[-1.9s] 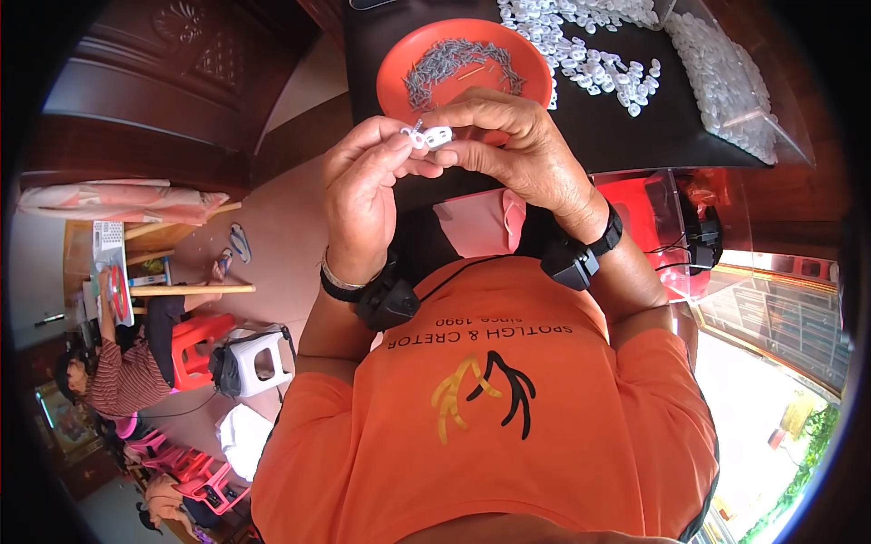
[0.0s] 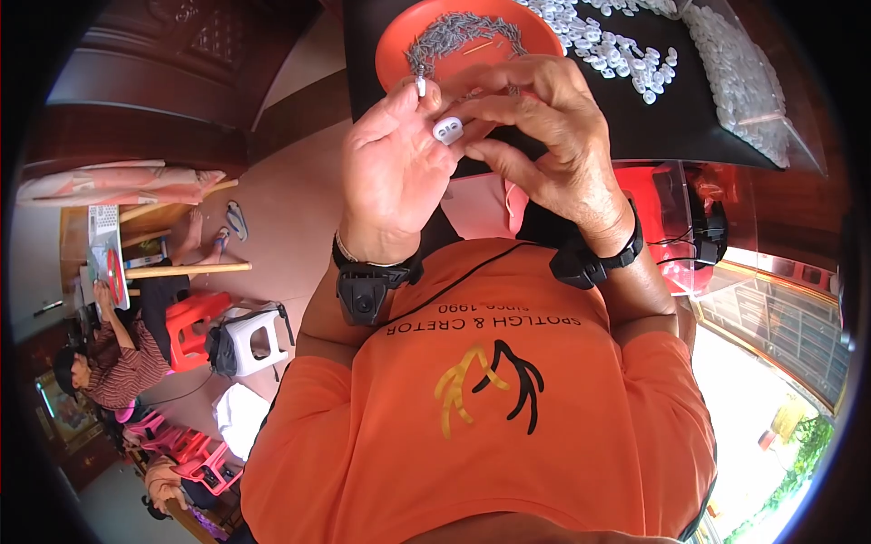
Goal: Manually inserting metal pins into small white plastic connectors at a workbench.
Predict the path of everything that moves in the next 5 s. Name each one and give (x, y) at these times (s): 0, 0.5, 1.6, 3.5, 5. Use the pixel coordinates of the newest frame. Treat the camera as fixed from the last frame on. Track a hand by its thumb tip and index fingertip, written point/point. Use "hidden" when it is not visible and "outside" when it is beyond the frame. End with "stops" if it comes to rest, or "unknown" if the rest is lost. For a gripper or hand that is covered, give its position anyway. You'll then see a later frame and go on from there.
white oval plastic connector: (448, 129) (462, 146) (719, 42) hidden hidden
white double-ring plastic piece with metal pin: (421, 86) (437, 94) (447, 74) hidden (447, 104)
left hand: (402, 82)/(426, 94) (424, 92)/(449, 94) (427, 71)/(450, 88) unknown
right hand: (486, 142)/(479, 111) (488, 162)/(483, 136) (699, 30)/(696, 19) (588, 41)/(581, 29) (601, 69)/(602, 62)

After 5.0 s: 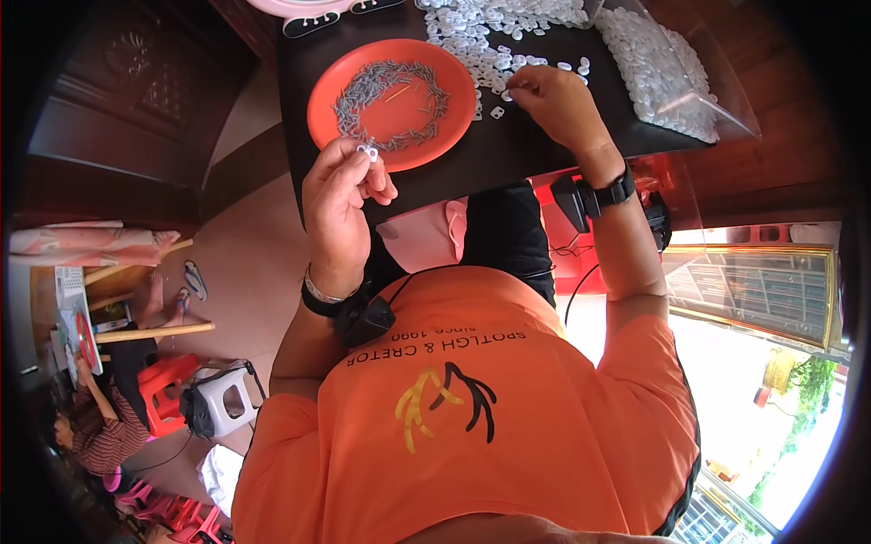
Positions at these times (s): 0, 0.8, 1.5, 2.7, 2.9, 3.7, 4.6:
white double-ring plastic piece with metal pin: (369, 152) (391, 155) (398, 160) (402, 167) (400, 170) (401, 185) (400, 191)
white oval plastic connector: (508, 95) (465, 92) (408, 141) (401, 158) (397, 159) (400, 179) (400, 184)
left hand: (356, 153)/(374, 165) (382, 152)/(394, 170) (391, 157)/(396, 175) (384, 157)/(406, 166) (383, 157)/(404, 171) (377, 182)/(391, 198) (376, 183)/(383, 211)
right hand: (514, 92)/(514, 85) (474, 91)/(464, 81) (420, 139)/(409, 127) (404, 184)/(396, 152) (400, 188)/(394, 150) (395, 205)/(393, 172) (395, 212)/(403, 180)

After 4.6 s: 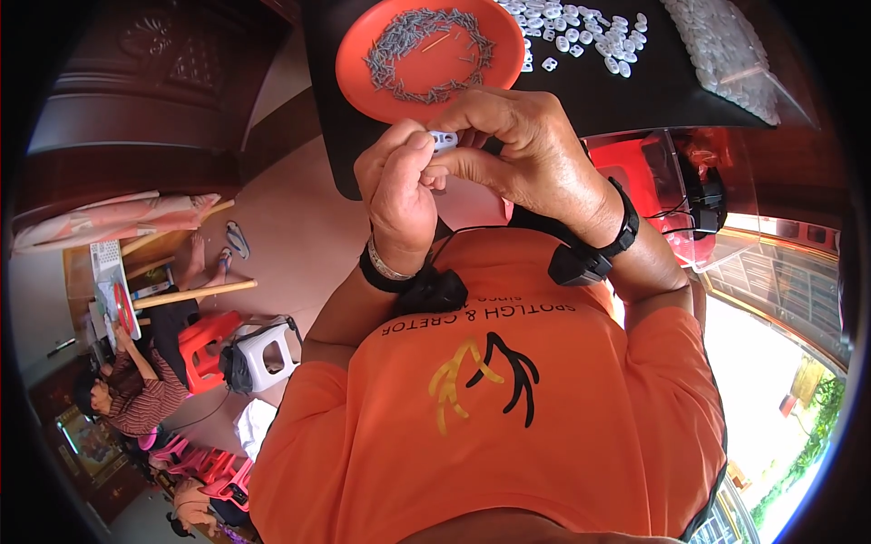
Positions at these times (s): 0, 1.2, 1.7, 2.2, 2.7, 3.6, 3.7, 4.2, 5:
white double-ring plastic piece: hidden hidden hidden (586, 43) (488, 120) (425, 126) (426, 127) (424, 126) (443, 133)
left hand: (416, 137)/(425, 168) (421, 135)/(448, 155) (419, 142)/(444, 163) (427, 141)/(450, 165) (450, 131)/(475, 148) (419, 127)/(436, 143) (419, 130)/(434, 143) (414, 126)/(437, 140) (437, 134)/(451, 150)

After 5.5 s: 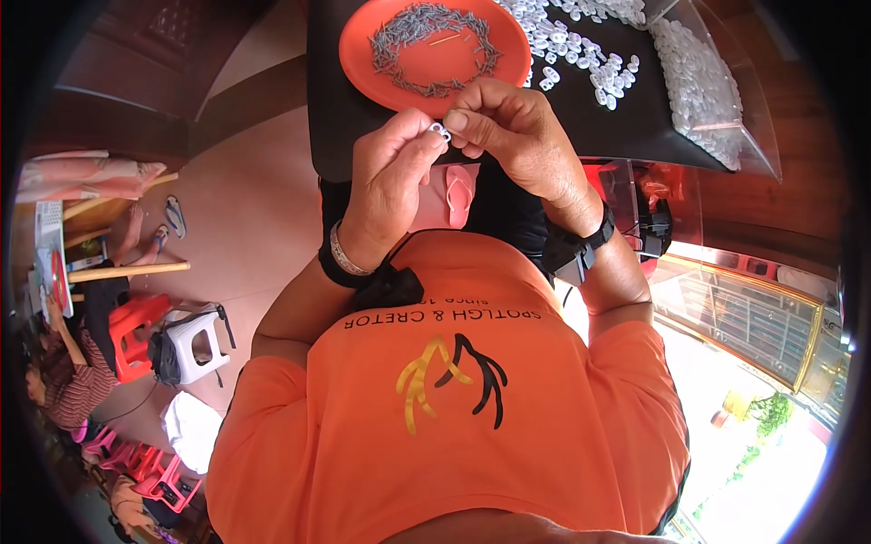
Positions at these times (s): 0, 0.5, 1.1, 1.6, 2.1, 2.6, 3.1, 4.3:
small metal pin: (446, 126) (448, 128) (449, 129) (463, 115) (456, 113) hidden hidden hidden
white oval plastic connector: hidden hidden (540, 79) (515, 74) (468, 103) (454, 110) (450, 109) (451, 124)
left hand: (436, 130)/(439, 152) (439, 136)/(440, 158) (435, 127)/(436, 151) (449, 117)/(451, 142) (444, 117)/(444, 140) (446, 121)/(443, 146) (431, 115)/(446, 136) (421, 116)/(452, 128)
right hand: (449, 120)/(448, 126) (453, 133)/(455, 139) (547, 71)/(556, 67) (532, 73)/(521, 63) (484, 98)/(471, 87) (472, 112)/(463, 103) (448, 138)/(456, 105) (443, 137)/(446, 117)

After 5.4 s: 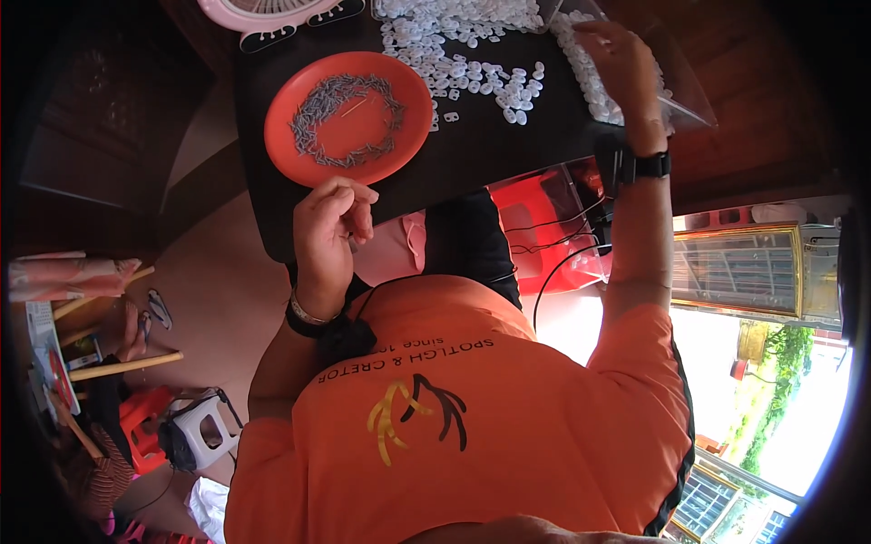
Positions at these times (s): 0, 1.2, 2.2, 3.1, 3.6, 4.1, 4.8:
white double-ring plastic piece: hidden (360, 199) (322, 185) (340, 191) (346, 196) (350, 199) (337, 187)
left hand: (340, 190)/(370, 198) (358, 203)/(371, 218) (314, 185)/(329, 203) (335, 191)/(348, 213) (342, 201)/(348, 218) (348, 200)/(358, 217) (330, 187)/(340, 208)
right hand: (583, 36)/(582, 26) (377, 197)/(381, 187) (362, 124)/(352, 117) (347, 181)/(340, 170) (354, 185)/(346, 179) (359, 191)/(355, 187) (479, 85)/(480, 72)

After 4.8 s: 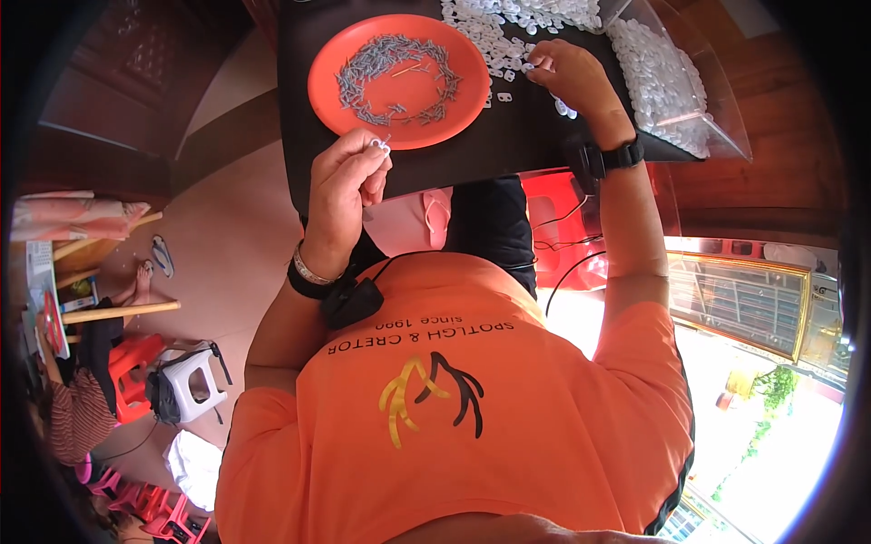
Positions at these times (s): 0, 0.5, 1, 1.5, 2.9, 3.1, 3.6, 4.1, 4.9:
white double-ring plastic piece: (381, 146) (385, 146) (393, 146) (391, 143) (400, 152) (401, 153) (399, 154) (400, 155) (406, 155)
small metal pin: (388, 139) (390, 137) (398, 136) (396, 134) (404, 145) (404, 145) (402, 148) hidden hidden
white oval plastic connector: (528, 67) (534, 61) (413, 133) (420, 120) (410, 131) (410, 131) (408, 134) (401, 143) (407, 143)
left hand: (374, 144)/(380, 168) (378, 145)/(382, 169) (382, 147)/(403, 159) (380, 141)/(398, 160) (395, 149)/(401, 173) (396, 149)/(402, 173) (392, 151)/(399, 174) (391, 150)/(398, 173) (392, 136)/(411, 155)
right hand: (532, 71)/(535, 59) (523, 64)/(525, 55) (429, 126)/(423, 118) (436, 125)/(428, 115) (426, 136)/(420, 124) (427, 133)/(420, 125) (425, 136)/(419, 127) (415, 152)/(406, 136) (406, 169)/(408, 133)

